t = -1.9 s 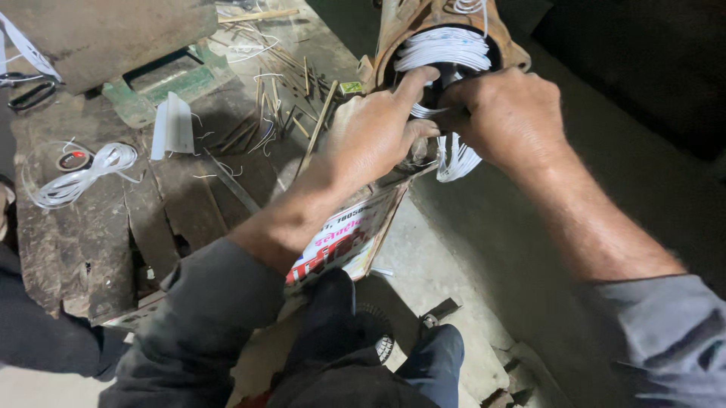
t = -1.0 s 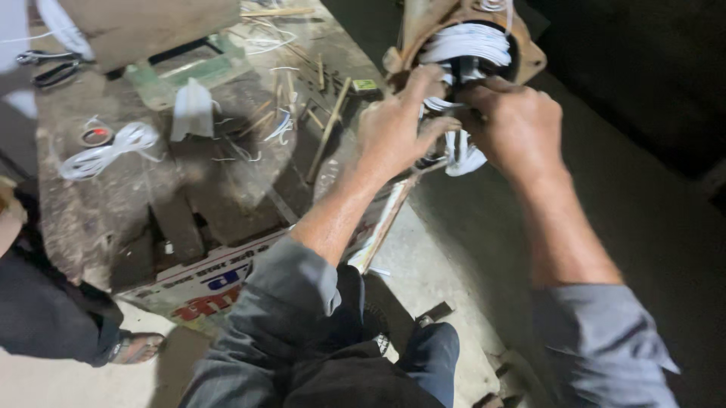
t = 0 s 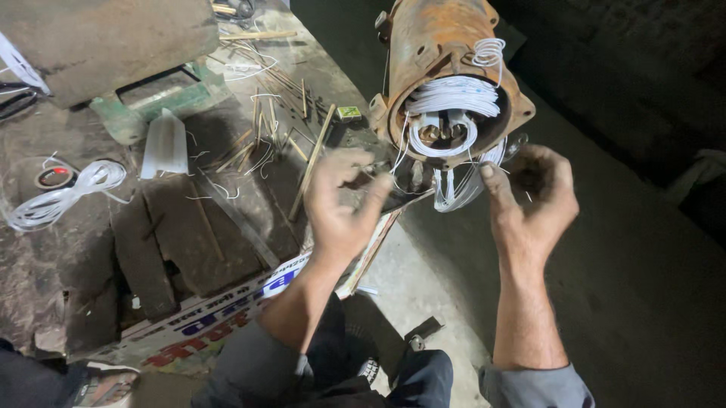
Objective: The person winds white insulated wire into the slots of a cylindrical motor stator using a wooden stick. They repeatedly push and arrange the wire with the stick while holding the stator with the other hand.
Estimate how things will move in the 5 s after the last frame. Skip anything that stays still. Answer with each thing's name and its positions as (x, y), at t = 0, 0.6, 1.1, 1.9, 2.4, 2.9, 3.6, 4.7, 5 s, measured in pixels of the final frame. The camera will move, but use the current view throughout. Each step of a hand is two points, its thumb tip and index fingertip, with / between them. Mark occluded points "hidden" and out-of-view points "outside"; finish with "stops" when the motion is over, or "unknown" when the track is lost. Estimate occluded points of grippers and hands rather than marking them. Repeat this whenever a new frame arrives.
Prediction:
rusty cylindrical motor stator: (448, 82) (450, 79) (451, 85) (453, 99) (454, 85) (482, 82) (449, 62) (461, 55) (460, 52)
white insulated wire winding: (445, 127) (443, 131) (442, 136) (446, 132) (446, 132) (446, 132) (446, 132) (450, 102) (449, 98)
left hand: (396, 181)/(364, 151) (419, 152)/(379, 114) (422, 152)/(380, 108) (241, 180)/(205, 158) (339, 167)/(311, 126) (315, 105)/(292, 83) (404, 161)/(394, 143) (429, 170)/(419, 152) (399, 120)/(396, 108)
right hand: (477, 163)/(514, 147) (456, 141)/(475, 120) (451, 147)/(475, 125) (468, 242)/(474, 240) (508, 120)/(537, 100) (566, 100)/(587, 78) (530, 163)/(537, 163) (455, 141)/(466, 124) (442, 149)/(450, 145)

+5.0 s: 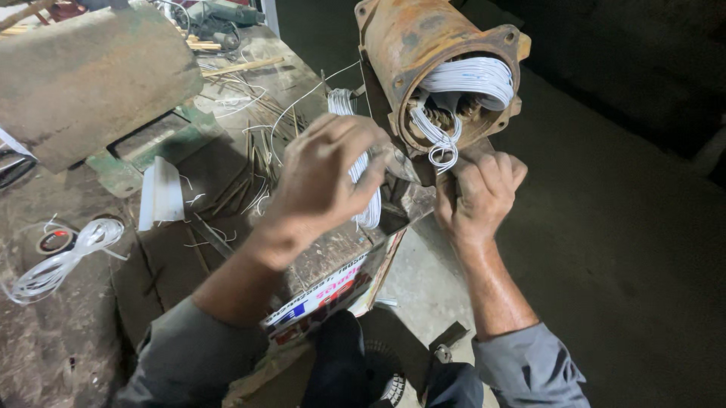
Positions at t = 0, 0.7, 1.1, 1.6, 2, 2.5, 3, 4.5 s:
rusty cylindrical motor stator: (440, 73) (440, 73) (452, 83) (453, 88) (467, 86) (459, 93) (451, 93) (457, 90)
white insulated wire winding: (440, 119) (445, 128) (442, 133) (440, 137) (451, 135) (447, 136) (440, 135) (433, 147)
left hand: (387, 153)/(382, 141) (406, 147)/(432, 118) (418, 143)/(455, 105) (424, 149)/(455, 98) (429, 147)/(447, 97) (430, 146)/(447, 97) (425, 155)/(433, 103) (432, 151)/(438, 137)
right hand: (440, 172)/(447, 168) (389, 242)/(391, 237) (452, 154)/(453, 135) (450, 153)/(453, 135) (452, 153)/(458, 139) (439, 147)/(451, 138) (437, 141)/(445, 137) (459, 170)/(450, 147)

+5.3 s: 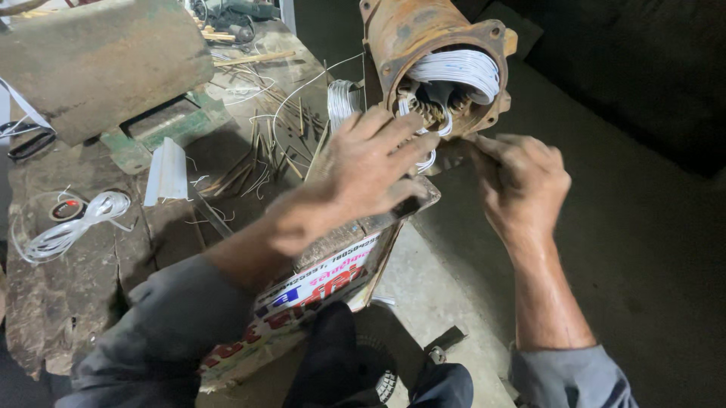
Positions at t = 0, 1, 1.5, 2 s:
left hand: (423, 183)/(426, 142) (382, 156)/(354, 89) (349, 117)/(324, 44) (274, 102)/(267, 106)
right hand: (474, 156)/(480, 149) (417, 222)/(419, 205) (338, 350)/(314, 312) (490, 274)/(491, 263)

